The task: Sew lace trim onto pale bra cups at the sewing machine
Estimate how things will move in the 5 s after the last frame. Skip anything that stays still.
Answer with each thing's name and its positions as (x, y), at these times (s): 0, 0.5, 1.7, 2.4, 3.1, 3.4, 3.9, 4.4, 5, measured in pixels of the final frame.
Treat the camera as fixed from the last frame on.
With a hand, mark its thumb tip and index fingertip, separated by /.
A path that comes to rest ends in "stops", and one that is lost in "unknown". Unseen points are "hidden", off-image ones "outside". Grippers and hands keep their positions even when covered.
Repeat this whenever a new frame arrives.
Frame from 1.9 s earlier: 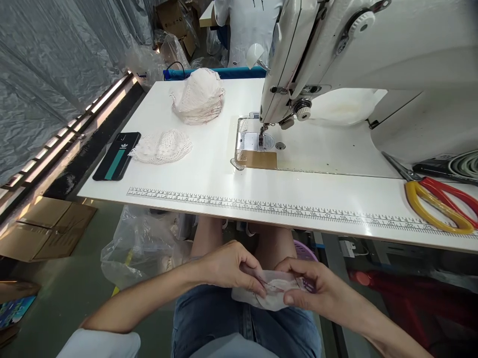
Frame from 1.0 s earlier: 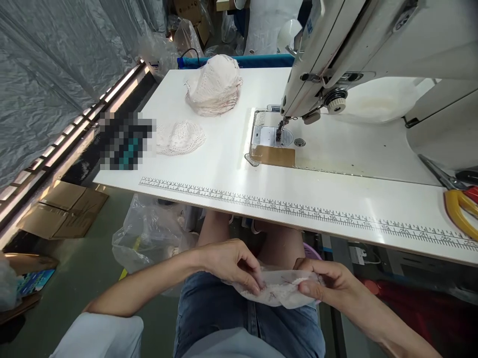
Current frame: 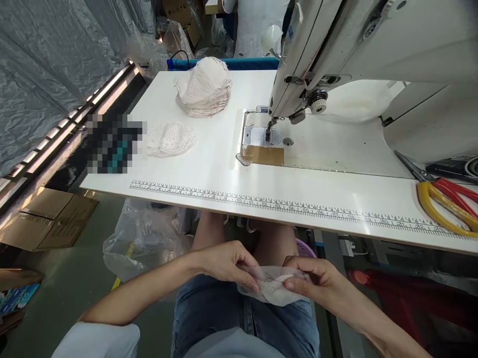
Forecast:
left hand: (268, 299)/(273, 290) (271, 292)/(270, 285) (275, 291)/(264, 284) (265, 286)/(268, 284) (274, 291)/(272, 288) (268, 291)/(264, 287) (274, 291)/(270, 289) (273, 288)/(268, 284) (286, 292)/(276, 282)
right hand: (282, 279)/(286, 290) (281, 283)/(284, 289) (277, 281)/(284, 291) (279, 279)/(280, 288) (277, 280)/(280, 293) (277, 281)/(284, 292) (272, 282)/(281, 293) (271, 280)/(281, 291) (274, 275)/(283, 288)

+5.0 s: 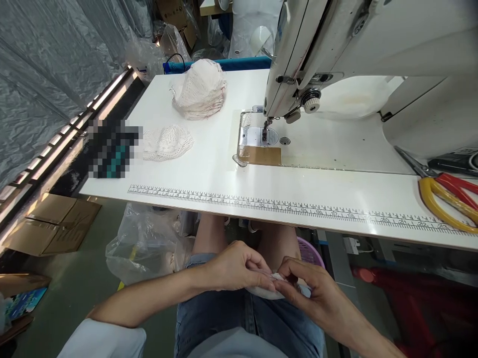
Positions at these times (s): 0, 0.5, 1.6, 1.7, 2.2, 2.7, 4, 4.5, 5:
pale lace bra cup: (273, 286) (286, 294) (279, 294) (279, 294) (279, 287) (290, 295) (319, 290) (297, 280) (274, 281)
red and yellow scissors: (441, 190) (441, 190) (441, 190) (441, 190) (441, 190) (441, 190) (441, 190) (385, 248) (330, 307)
left hand: (284, 295)/(276, 284) (295, 297)/(284, 290) (278, 302)/(278, 291) (278, 300)/(277, 293) (291, 310)/(287, 274) (304, 300)/(292, 293) (343, 294)/(314, 285) (313, 281)/(300, 273) (289, 283)/(284, 276)
right hand: (273, 277)/(282, 291) (289, 291)/(295, 299) (288, 288)/(288, 297) (287, 290)/(284, 295) (282, 287)/(282, 296) (293, 283)/(299, 296) outside/(475, 203) unknown

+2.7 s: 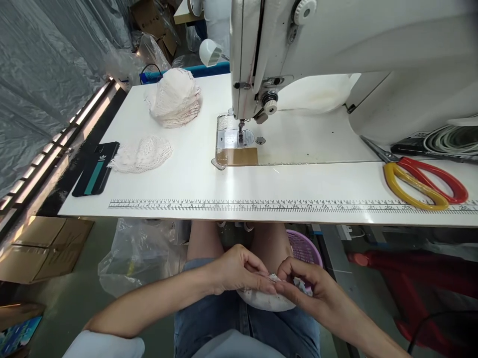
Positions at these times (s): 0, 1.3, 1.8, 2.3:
pale lace bra cup: (272, 291) (297, 283) (277, 276) (256, 280)
red and yellow scissors: (412, 174) (412, 174) (365, 235) (317, 297)
left hand: (283, 295)/(275, 289) (316, 284)/(294, 278) (289, 275)/(282, 269) (268, 281)/(267, 273)
right hand: (274, 279)/(282, 292) (434, 189)/(425, 183) unknown

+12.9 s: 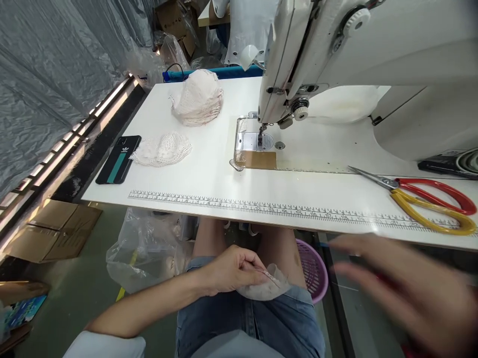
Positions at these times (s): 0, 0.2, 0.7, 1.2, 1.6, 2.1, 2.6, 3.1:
left hand: (276, 281)/(267, 282) (281, 280)/(272, 285) (274, 292)/(273, 290) (273, 287)/(274, 288) (278, 292)/(272, 288) (268, 295)/(267, 288) (265, 293)/(266, 293) (265, 294)/(264, 294)
right hand: (315, 288)/(306, 261) (271, 284)/(276, 284) (272, 281)/(275, 291) (270, 280)/(280, 289) stops

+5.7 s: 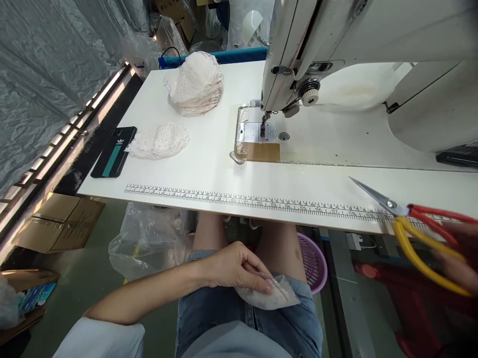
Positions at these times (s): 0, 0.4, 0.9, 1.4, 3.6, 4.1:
left hand: (276, 295)/(278, 282) (281, 295)/(281, 281) (283, 292)/(283, 281) (284, 294)/(282, 281) (281, 295)/(278, 283) (286, 290)/(277, 277)

